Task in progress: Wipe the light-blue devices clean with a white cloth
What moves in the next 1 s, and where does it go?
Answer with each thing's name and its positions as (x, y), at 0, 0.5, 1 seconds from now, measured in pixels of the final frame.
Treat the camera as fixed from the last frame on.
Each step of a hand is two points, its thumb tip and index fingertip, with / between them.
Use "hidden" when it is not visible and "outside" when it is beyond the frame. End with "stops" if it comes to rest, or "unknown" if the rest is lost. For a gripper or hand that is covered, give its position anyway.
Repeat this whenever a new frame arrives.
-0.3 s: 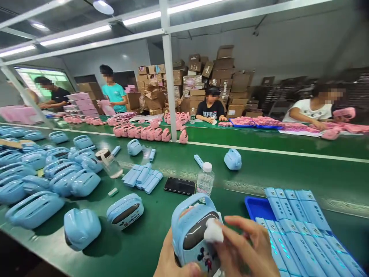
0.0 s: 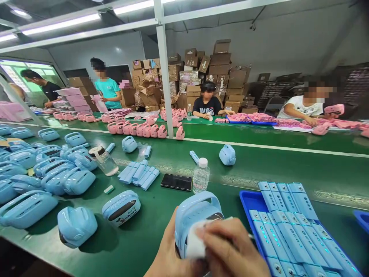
light-blue speaker device with handle: (198, 225) (207, 232) (209, 236)
white cloth: (197, 240) (236, 226) (239, 228)
left hand: (203, 267)/(203, 214) (207, 257)/(200, 207) (210, 264)/(203, 214)
right hand: (215, 236)/(206, 225) (223, 243)/(225, 212) (223, 249)/(226, 214)

